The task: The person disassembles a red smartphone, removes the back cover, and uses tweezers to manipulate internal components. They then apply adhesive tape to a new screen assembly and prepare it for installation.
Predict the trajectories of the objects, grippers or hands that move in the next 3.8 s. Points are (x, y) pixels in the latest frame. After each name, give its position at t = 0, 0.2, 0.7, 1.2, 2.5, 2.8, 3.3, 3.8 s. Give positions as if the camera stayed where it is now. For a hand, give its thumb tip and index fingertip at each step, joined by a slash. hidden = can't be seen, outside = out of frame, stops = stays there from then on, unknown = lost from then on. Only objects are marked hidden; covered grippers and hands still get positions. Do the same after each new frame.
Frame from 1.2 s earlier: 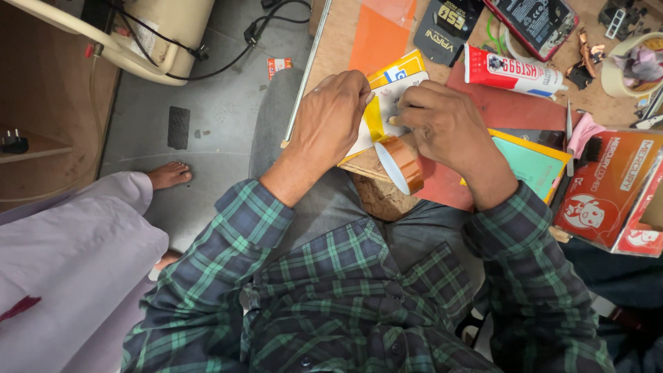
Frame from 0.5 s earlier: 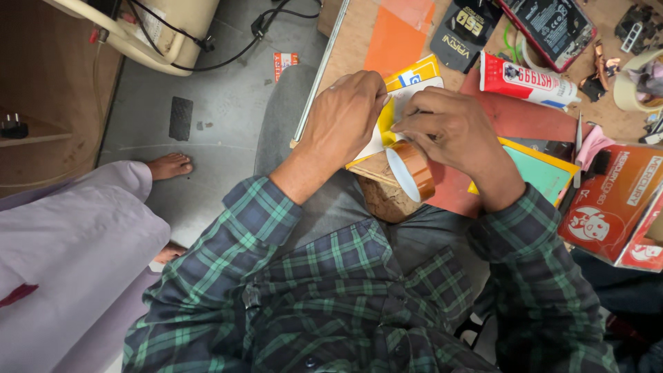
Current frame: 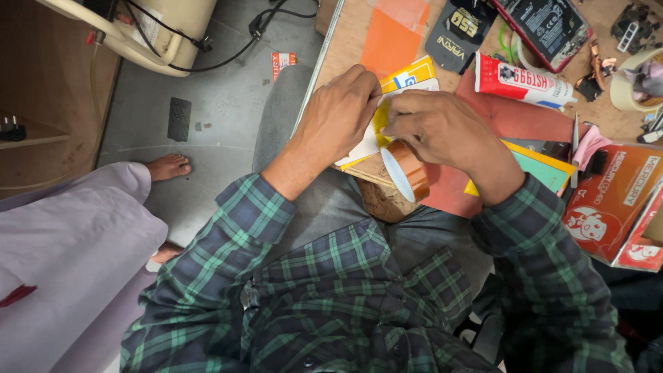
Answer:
amber tape roll: (406, 171) (406, 171) (406, 171) (411, 197) (388, 190) stops
small piece of yellow tape: (381, 118) (379, 117) (381, 119) (381, 119) (377, 112) (415, 143) (493, 173) (506, 175)
small dark cutting blade: hidden hidden (442, 105) (427, 207) (428, 215) (462, 225) (510, 239) hidden
left hand: (378, 99)/(371, 94) (378, 99)/(371, 94) (378, 99)/(369, 94) (376, 97)/(367, 91) (384, 102)/(375, 93) (416, 150)/(413, 132) (483, 182)/(495, 159) (497, 183)/(510, 162)
right hand: (396, 136)/(390, 135) (403, 139)/(384, 135) (441, 112)/(442, 97) (398, 207)/(412, 199) (418, 218)/(429, 192) (465, 242)/(460, 222) (497, 224)/(509, 220) (491, 194)/(510, 187)

